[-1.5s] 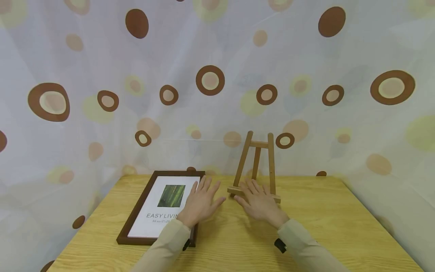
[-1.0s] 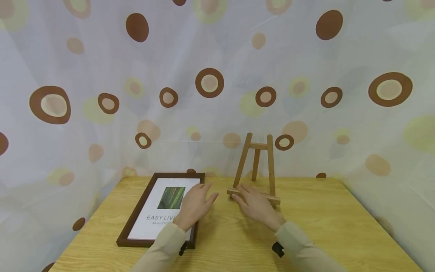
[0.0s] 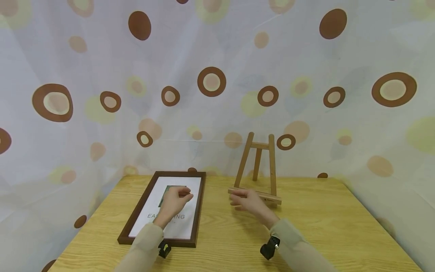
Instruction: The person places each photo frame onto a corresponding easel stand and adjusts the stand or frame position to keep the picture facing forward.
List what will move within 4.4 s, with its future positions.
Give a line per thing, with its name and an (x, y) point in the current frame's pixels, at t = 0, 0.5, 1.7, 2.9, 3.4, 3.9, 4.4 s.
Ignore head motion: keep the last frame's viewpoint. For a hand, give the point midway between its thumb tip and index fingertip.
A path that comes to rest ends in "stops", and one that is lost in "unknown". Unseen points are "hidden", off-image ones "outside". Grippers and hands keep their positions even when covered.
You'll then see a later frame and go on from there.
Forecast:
brown wooden photo frame: (168, 206) (168, 206) (168, 206) (168, 204) (169, 203) (174, 196) (177, 190)
left hand: (198, 191) (182, 194) (142, 199) (144, 208) (143, 208) (146, 208) (149, 204)
right hand: (236, 192) (230, 199) (210, 215) (209, 211) (205, 216) (210, 213) (216, 209)

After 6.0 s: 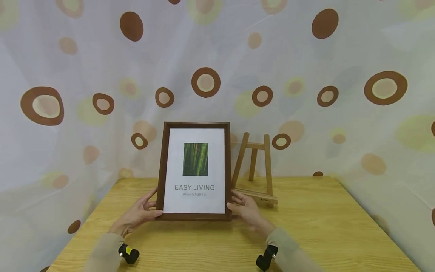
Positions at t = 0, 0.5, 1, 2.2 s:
brown wooden photo frame: (195, 171) (200, 165) (206, 159) (233, 149)
left hand: (168, 196) (176, 195) (182, 190) (206, 178)
right hand: (233, 194) (239, 189) (245, 188) (268, 181)

